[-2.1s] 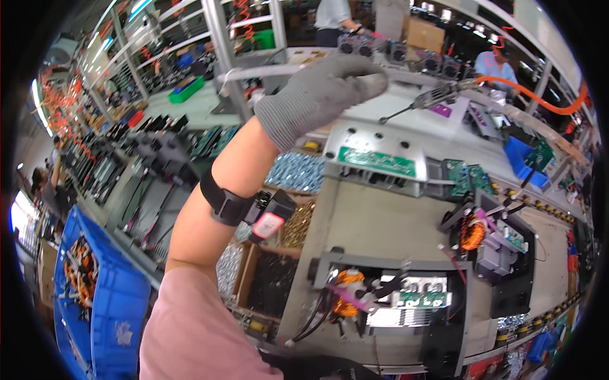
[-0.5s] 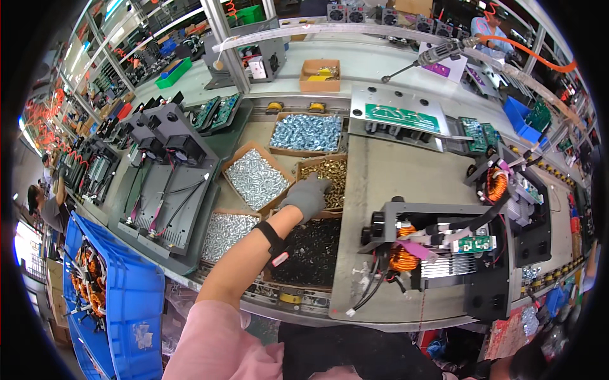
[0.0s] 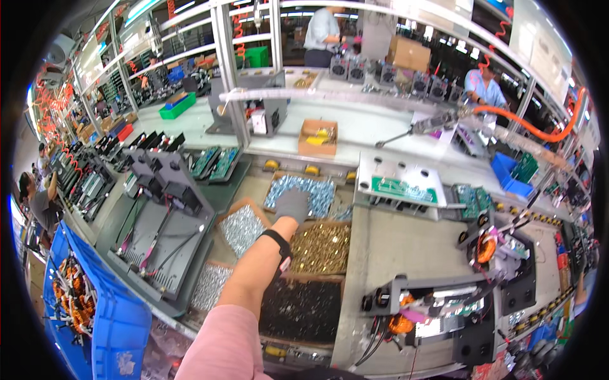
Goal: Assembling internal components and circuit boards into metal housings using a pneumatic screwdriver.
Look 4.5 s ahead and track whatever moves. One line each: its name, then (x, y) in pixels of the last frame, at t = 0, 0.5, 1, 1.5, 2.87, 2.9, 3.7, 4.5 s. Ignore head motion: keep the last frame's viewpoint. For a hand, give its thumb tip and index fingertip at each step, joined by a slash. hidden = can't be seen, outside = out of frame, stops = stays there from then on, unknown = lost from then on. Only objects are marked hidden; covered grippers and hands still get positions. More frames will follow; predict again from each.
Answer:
red pneumatic screwdriver: hidden (536, 358) (515, 374) outside (503, 315) (502, 310) (504, 244) (527, 281)
metal housing with coil and circuit board: (440, 313) (440, 313) (440, 313) (440, 313) (439, 290) (440, 286) (435, 288) (435, 296)
thick black and white cable with ring terminal: (466, 302) (466, 302) (466, 302) (466, 302) (454, 239) (455, 236) (463, 235) (471, 215)
left hand: (302, 204)/(306, 196) (285, 179)/(289, 178) (384, 273)/(385, 274) (420, 322)/(417, 334) (426, 293)/(425, 287) (427, 290)/(427, 284) (430, 277)/(430, 248) (435, 237)/(442, 231)

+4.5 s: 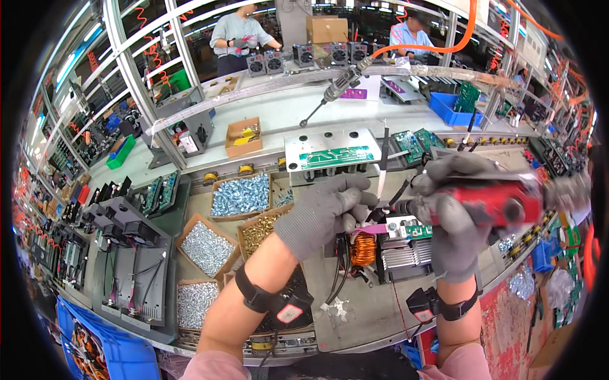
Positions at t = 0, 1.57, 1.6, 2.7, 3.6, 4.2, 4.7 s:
red pneumatic screwdriver: (471, 204) (521, 164) (522, 164) (518, 172) (489, 123) (483, 121) (493, 125)
left hand: (357, 191)/(368, 183) (466, 178)/(466, 178) (465, 179)/(466, 178) (460, 168)/(459, 172) (439, 176)/(438, 162) (441, 168)/(440, 161) (465, 168)/(455, 157)
right hand: (440, 203)/(459, 158) (514, 154)/(517, 145) (513, 154)/(516, 144) (499, 163)/(510, 149) (473, 130)/(475, 118) (469, 125)/(469, 122) (480, 126)/(481, 118)

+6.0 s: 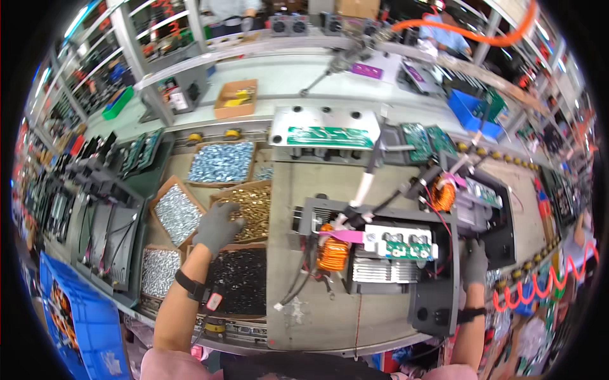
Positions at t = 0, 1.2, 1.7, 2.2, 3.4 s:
gray pneumatic driver with long socket bit: (354, 52) (349, 43) hidden hidden (456, 216)
metal housing with coil and circuit board: (385, 255) (385, 255) (385, 255) (385, 255) (374, 249)
left hand: (239, 223)/(233, 210) (346, 226)/(350, 190) (338, 32)/(335, 12) (391, 255)/(393, 223) (321, 242)/(307, 196)
right hand: (469, 252)/(471, 243) (355, 34)/(363, 38) unknown

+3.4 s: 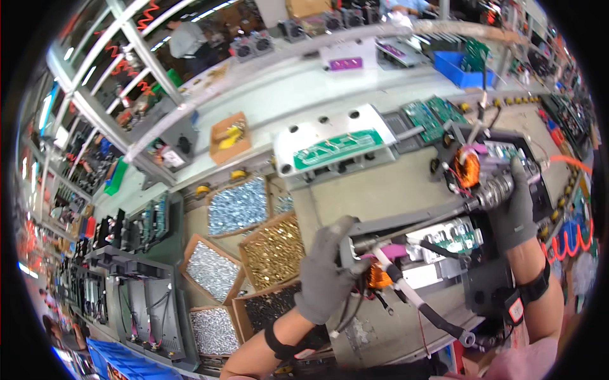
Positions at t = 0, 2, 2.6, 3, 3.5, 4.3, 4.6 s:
gray pneumatic driver with long socket bit: (495, 192) hidden hidden (526, 129) (527, 140) (569, 115) (520, 17)
metal housing with coil and circuit board: (428, 252) (425, 267) stops
left hand: (375, 260)/(350, 220) (496, 167)/(496, 144) (459, 162)/(463, 128) (458, 161)/(449, 127) (460, 162)/(449, 128) (450, 134)/(432, 102) (360, 161)/(349, 125)

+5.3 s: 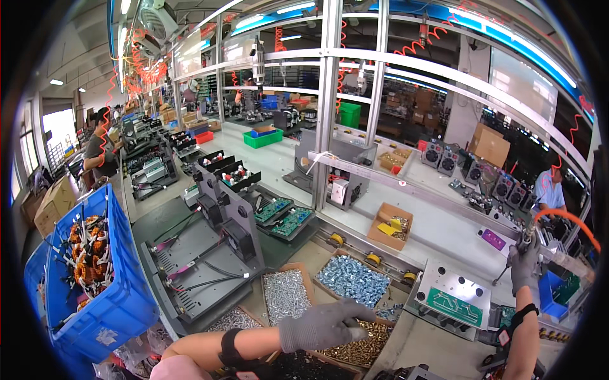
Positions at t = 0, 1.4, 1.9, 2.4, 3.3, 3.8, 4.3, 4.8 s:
left hand: (364, 334)/(371, 317) (369, 356)/(375, 340) (359, 345)/(363, 337) (370, 338)/(372, 342) outside outside/(457, 372) outside/(454, 375) outside/(447, 376)

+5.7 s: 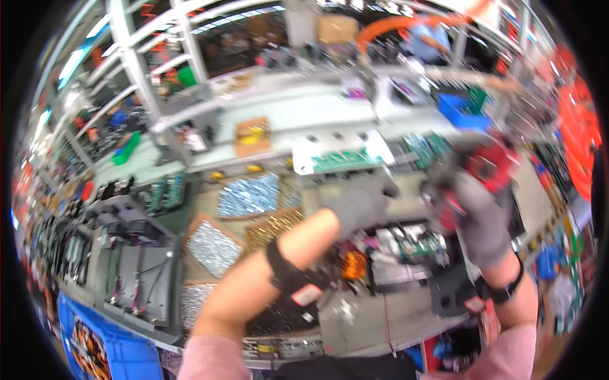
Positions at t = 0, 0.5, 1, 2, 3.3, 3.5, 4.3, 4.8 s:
red pneumatic screwdriver: (473, 176) (532, 203) (532, 207) (550, 216) (566, 219) (565, 223) (493, 189) (486, 185)
brass screw: hidden hidden hidden (431, 198) (422, 186) (416, 183) hidden hidden
left hand: (387, 204)/(389, 194) (433, 182)/(438, 173) (446, 180)/(450, 179) (426, 183)/(432, 196) (435, 202)/(413, 194) (432, 200)/(413, 189) (414, 240)/(397, 233) (415, 229)/(414, 221)
right hand: (461, 179)/(452, 150) (571, 205)/(566, 154) (583, 238)/(588, 171) (567, 230)/(574, 157) unknown

